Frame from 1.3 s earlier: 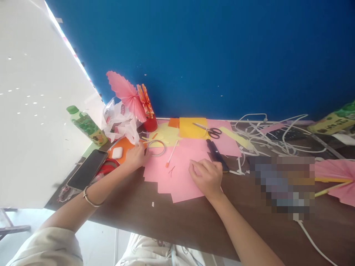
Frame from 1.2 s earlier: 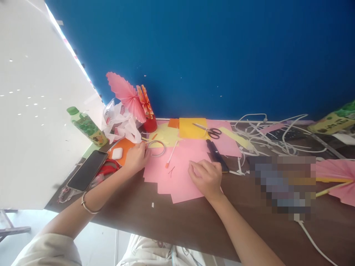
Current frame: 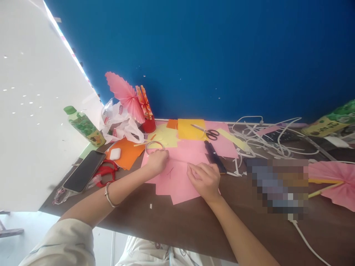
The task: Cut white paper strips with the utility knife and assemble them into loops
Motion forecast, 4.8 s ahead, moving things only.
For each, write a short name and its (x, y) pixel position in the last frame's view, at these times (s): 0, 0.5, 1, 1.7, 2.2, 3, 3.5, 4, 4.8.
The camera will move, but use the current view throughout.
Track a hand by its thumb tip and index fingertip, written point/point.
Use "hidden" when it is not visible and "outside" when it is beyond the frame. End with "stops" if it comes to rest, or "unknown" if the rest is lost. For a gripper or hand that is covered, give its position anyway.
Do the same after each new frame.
pale pink paper strip: (181, 160) (187, 148) (184, 141) (180, 146) (179, 146) stops
pink paper sheet: (187, 180) (198, 184) stops
left hand: (164, 159)/(166, 161) (176, 155)/(178, 154) (180, 159)/(182, 156) (181, 161)/(183, 159) stops

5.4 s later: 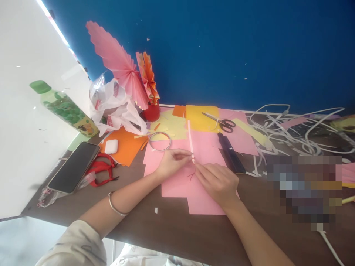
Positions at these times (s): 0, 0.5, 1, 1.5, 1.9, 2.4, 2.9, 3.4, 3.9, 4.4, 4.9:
pale pink paper strip: (191, 140) (194, 140) (210, 142) (207, 145) stops
white tape roll: (160, 141) (160, 141) (160, 141) (160, 141) (160, 141) (160, 141) (160, 142) (163, 142) (188, 162) (195, 168) (178, 158)
orange paper strip: hidden hidden hidden hidden hidden (201, 140) (204, 166) (194, 162) (194, 168) stops
left hand: (194, 158)/(193, 155) (196, 160)/(194, 155) (187, 160)/(193, 160) (155, 127)/(156, 128) (156, 125)/(158, 123) (189, 122)/(187, 114) (161, 143)/(165, 139) (151, 147)/(157, 149) (181, 171)/(186, 171) (191, 184)/(192, 184) (186, 176)/(187, 171)
right hand: (199, 165)/(198, 167) (196, 163)/(195, 166) (210, 158)/(207, 161) (207, 160)/(202, 158) (207, 161)/(202, 159) (210, 160)/(208, 153) (200, 163)/(199, 163) (204, 162)/(200, 161) (199, 169)/(198, 160) (206, 162)/(205, 156) (196, 176)/(190, 173)

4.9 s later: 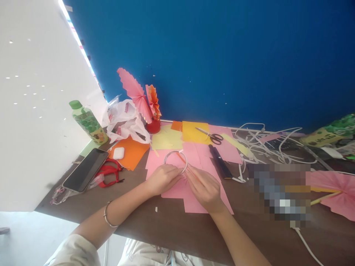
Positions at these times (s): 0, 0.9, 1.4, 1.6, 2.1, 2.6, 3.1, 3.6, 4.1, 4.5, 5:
white tape roll: (175, 163) (175, 165) (170, 157) (169, 157) (157, 149) stops
orange paper strip: (185, 162) (185, 162) (185, 162) (185, 162) (185, 162) (185, 162) (178, 173) (175, 169) (176, 165) (180, 168) (181, 166)
white strip of tape: hidden hidden hidden hidden (200, 149) (193, 163) (200, 167) (208, 172) (220, 180) (184, 168) (186, 167)
left hand: (182, 175)/(183, 173) (182, 177)/(182, 177) (166, 163)/(173, 165) (163, 164)/(169, 168) (153, 161)/(158, 161) (167, 162)/(171, 154) (174, 155)/(169, 157) (182, 153)/(179, 150) (182, 149)/(182, 150) (184, 150)/(183, 151) (185, 152)/(188, 153)
right hand: (190, 176)/(184, 172) (189, 176)/(183, 174) (207, 167)/(205, 164) (209, 167)/(208, 163) (216, 162)/(217, 161) (215, 164)/(213, 162) (225, 165)/(213, 163) (222, 167)/(226, 160) (208, 159)/(211, 156) (185, 154)/(185, 152) (187, 152)/(187, 152)

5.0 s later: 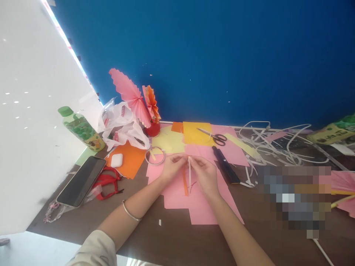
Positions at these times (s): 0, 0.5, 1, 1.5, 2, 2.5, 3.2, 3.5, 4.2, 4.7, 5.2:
orange paper strip: (185, 178) (186, 178) (185, 178) (185, 178) (187, 180) (189, 179) (189, 163) stops
white strip of tape: (190, 174) (190, 175) (188, 174) (189, 175) (191, 175) (193, 172) (191, 163) (192, 163) (188, 159) (189, 159) (186, 157)

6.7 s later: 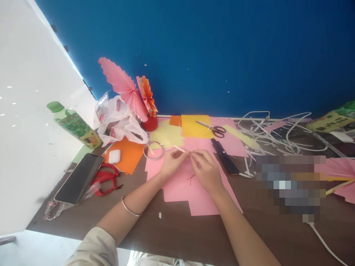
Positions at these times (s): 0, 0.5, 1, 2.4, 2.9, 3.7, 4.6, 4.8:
white strip of tape: (183, 150) (184, 150) (183, 149) (191, 154) (192, 153) (189, 151) (185, 151) (186, 151)
left hand: (189, 152)/(192, 152) (187, 149)/(191, 152) (186, 151)/(191, 150) (189, 155)/(192, 159) (190, 157)/(193, 161) (188, 152)/(192, 150) stops
right hand: (192, 157)/(188, 154) (192, 156)/(189, 153) (193, 156)/(189, 154) (197, 155)/(193, 155) (199, 154)/(194, 154) (197, 155)/(193, 153) (189, 157)/(188, 153) (191, 157)/(189, 152)

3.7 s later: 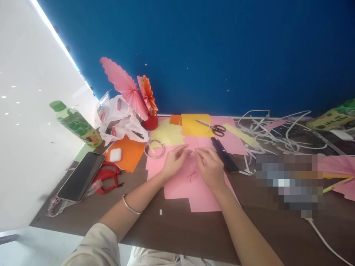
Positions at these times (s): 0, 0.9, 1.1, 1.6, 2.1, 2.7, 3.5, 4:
right hand: (197, 153)/(193, 151) (190, 155)/(188, 151) (191, 155)/(189, 150) (193, 155)/(189, 150) (192, 155)/(190, 152) (194, 155)/(190, 152) (194, 154)/(191, 149) (196, 152)/(192, 149)

